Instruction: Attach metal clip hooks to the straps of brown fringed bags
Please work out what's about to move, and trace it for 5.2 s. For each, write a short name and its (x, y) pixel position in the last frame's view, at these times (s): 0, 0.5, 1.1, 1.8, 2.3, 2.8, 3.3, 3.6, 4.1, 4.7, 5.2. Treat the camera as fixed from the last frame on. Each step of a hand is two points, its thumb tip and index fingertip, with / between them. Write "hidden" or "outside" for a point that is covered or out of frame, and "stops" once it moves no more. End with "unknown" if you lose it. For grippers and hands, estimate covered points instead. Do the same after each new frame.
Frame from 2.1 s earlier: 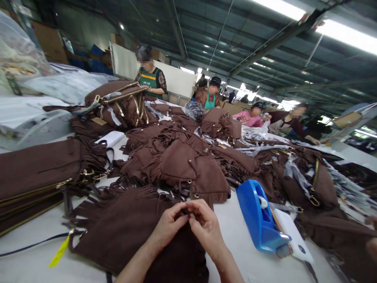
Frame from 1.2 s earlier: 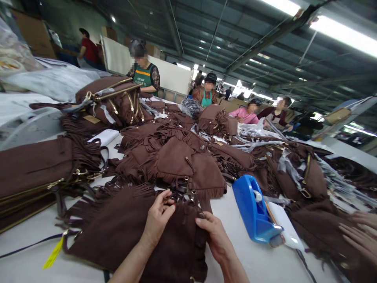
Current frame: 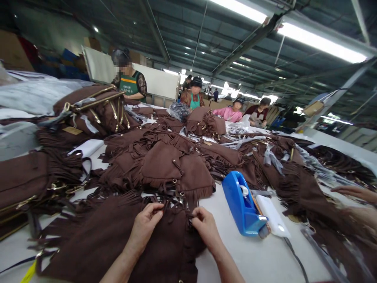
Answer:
right hand: (196, 220)/(194, 219) (208, 217)/(207, 211) (218, 223)/(215, 218) (220, 228)/(217, 225) (217, 234)/(212, 235) (193, 234)/(190, 232) (201, 241)/(198, 238) (206, 243)/(200, 238) (195, 253)/(190, 243) (217, 248)/(211, 243) (213, 243)/(209, 240)

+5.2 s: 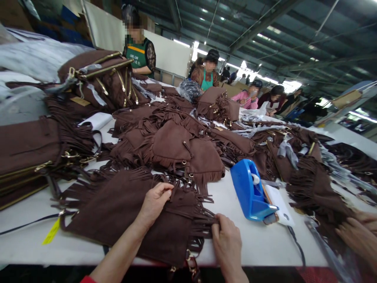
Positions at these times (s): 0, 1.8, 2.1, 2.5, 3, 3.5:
brown fringed bag: (134, 216) (147, 214) (142, 216) (136, 215) (139, 215) (141, 216)
left hand: (172, 191)/(175, 189) (136, 179)/(136, 176) (136, 174)/(138, 179) (136, 180)/(140, 181) (140, 179)/(140, 181) (136, 179)/(140, 179)

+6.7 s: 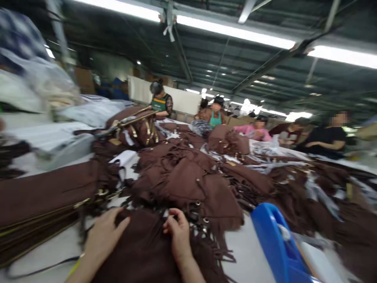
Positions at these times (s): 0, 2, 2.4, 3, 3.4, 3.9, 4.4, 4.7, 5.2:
brown fringed bag: (147, 253) hidden (155, 242) (143, 269) (140, 279) outside outside outside (135, 269)

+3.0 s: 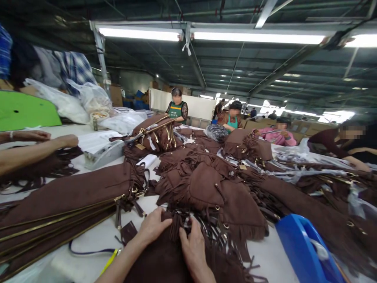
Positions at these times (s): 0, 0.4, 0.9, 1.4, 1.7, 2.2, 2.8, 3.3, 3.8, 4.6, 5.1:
brown fringed bag: (170, 259) (169, 266) (171, 278) (168, 276) (168, 278) (165, 256) (168, 267) (167, 270) (167, 272) (167, 274) (168, 271)
left hand: (170, 219)/(167, 215) (171, 225)/(170, 221) (170, 215)/(169, 212) (168, 232)/(169, 223) (150, 200)/(149, 199) (172, 206)/(173, 210) (166, 192)/(161, 198) (164, 224)/(168, 215) (165, 217)/(169, 215) (158, 205)/(149, 213) (162, 216)/(164, 211)
right hand: (182, 227)/(186, 216) (191, 224)/(191, 219) (172, 230)/(170, 217) (175, 230)/(173, 226) (175, 230)/(173, 226) (174, 230)/(173, 226) (174, 230)/(173, 229) (174, 231)/(173, 228) (173, 230)/(172, 226) (175, 232)/(174, 229) (174, 231)/(173, 229)

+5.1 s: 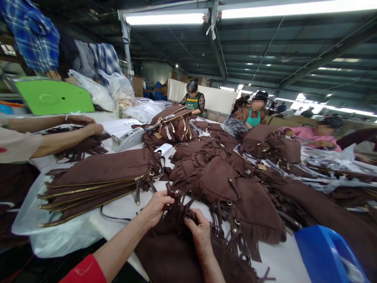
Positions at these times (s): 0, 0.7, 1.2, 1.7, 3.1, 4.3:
left hand: (176, 201)/(177, 197) (161, 168)/(163, 170) (176, 208)/(178, 205) (169, 182)/(169, 184) (156, 169)/(158, 175) (162, 179)/(159, 178)
right hand: (186, 217)/(185, 215) (186, 217)/(184, 215) (186, 217)/(185, 214) (185, 217)/(184, 214) (186, 217)/(185, 214) (184, 217)/(187, 206)

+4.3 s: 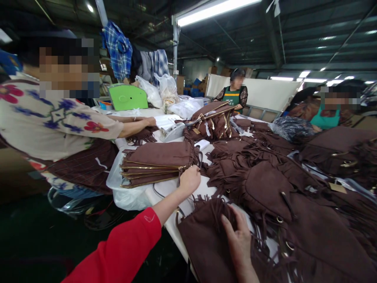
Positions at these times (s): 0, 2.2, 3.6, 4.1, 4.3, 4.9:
brown fringed bag: (213, 244) hidden (229, 270) (232, 262) (239, 257) (249, 253)

